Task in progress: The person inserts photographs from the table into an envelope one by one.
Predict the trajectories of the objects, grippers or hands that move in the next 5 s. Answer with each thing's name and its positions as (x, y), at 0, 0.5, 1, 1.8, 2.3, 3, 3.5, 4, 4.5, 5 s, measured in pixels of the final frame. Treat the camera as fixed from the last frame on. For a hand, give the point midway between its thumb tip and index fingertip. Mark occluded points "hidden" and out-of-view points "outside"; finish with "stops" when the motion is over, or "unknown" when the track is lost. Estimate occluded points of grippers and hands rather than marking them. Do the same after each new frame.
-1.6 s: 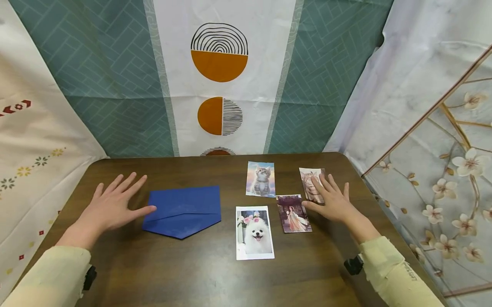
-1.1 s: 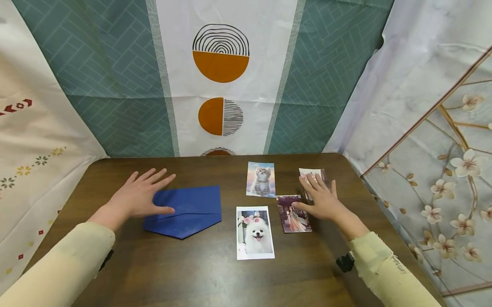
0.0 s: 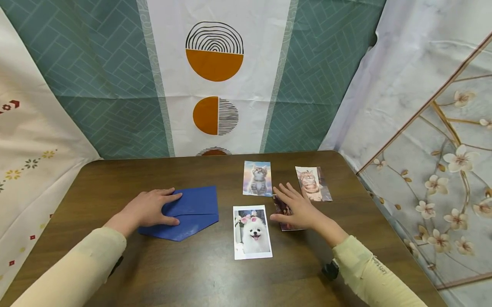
right hand: (271, 202) (265, 204) (260, 206) (258, 207) (258, 206) (259, 207) (258, 209) (256, 207) (257, 203) (258, 200)

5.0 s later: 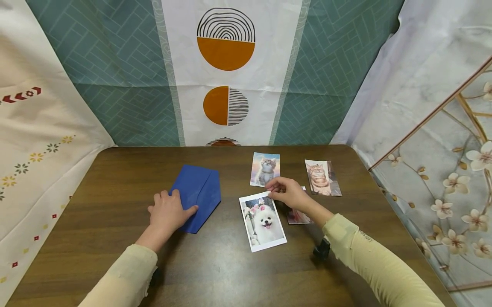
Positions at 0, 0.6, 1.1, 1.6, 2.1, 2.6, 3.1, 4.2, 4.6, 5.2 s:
blue envelope: (194, 197) (193, 196) (194, 195) (193, 195) (192, 191) (199, 182) (204, 178) (204, 173) stops
white dog photo: (263, 222) (263, 221) (264, 222) (265, 222) (263, 221) (256, 209) (245, 197) (237, 183) (234, 181) (230, 177)
left hand: (183, 202) (181, 200) (180, 196) (179, 194) (178, 189) (185, 181) (192, 178) (200, 175) stops
right hand: (265, 192) (266, 192) (268, 193) (268, 193) (265, 191) (263, 181) (253, 170) (244, 162) (241, 159) (240, 156)

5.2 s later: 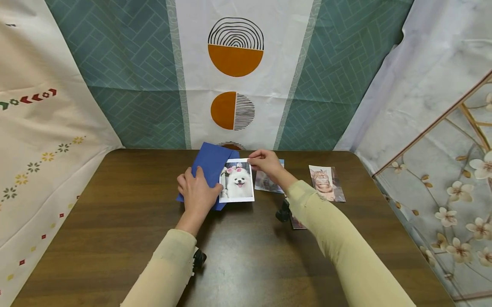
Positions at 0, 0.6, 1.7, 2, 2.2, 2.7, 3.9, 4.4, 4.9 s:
white dog photo: (236, 180) (232, 177) (231, 176) (231, 177) (231, 176) (231, 175) (225, 172) stops
right hand: (246, 159) (241, 156) (238, 155) (238, 156) (238, 156) (237, 155) (227, 153) stops

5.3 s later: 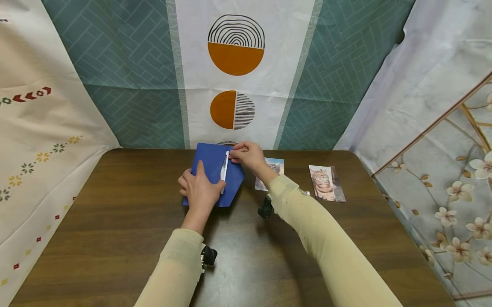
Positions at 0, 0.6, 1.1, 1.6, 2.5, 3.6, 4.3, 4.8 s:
gray kitten photo: (273, 171) (273, 171) (273, 171) (273, 171) (273, 171) (272, 174) (266, 168) (262, 171)
right hand: (229, 151) (230, 151) (250, 148) (270, 151) (279, 158) (277, 161) (276, 148) (267, 149)

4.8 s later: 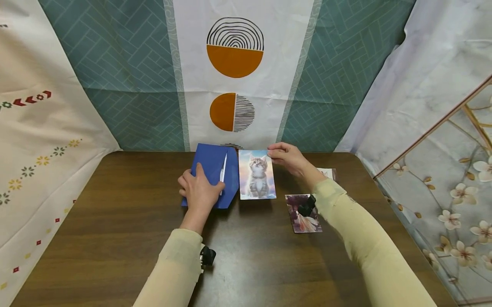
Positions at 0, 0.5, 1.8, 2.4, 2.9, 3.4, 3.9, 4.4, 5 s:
white dog photo: (223, 172) (226, 160) hidden hidden hidden hidden hidden hidden hidden
gray kitten photo: (257, 175) (245, 184) (232, 177) (231, 177) (231, 173) (230, 173) stops
right hand: (266, 151) (250, 160) (236, 154) (236, 156) (233, 153) (236, 157) (233, 157) (234, 156) (263, 159)

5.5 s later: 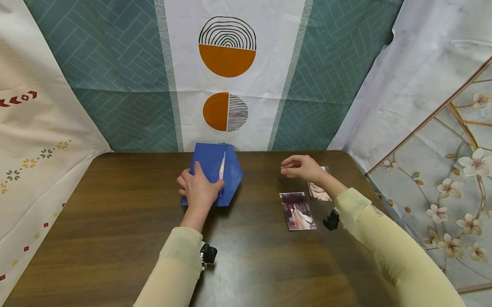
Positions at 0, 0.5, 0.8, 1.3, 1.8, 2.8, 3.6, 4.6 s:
photo of woman in a gown: (298, 211) (298, 211) (298, 211) (298, 211) (296, 211) (295, 213) (291, 205) (262, 191)
right hand: (280, 169) (297, 180) (299, 186) (300, 190) (300, 194) (299, 196) (302, 185) (268, 166)

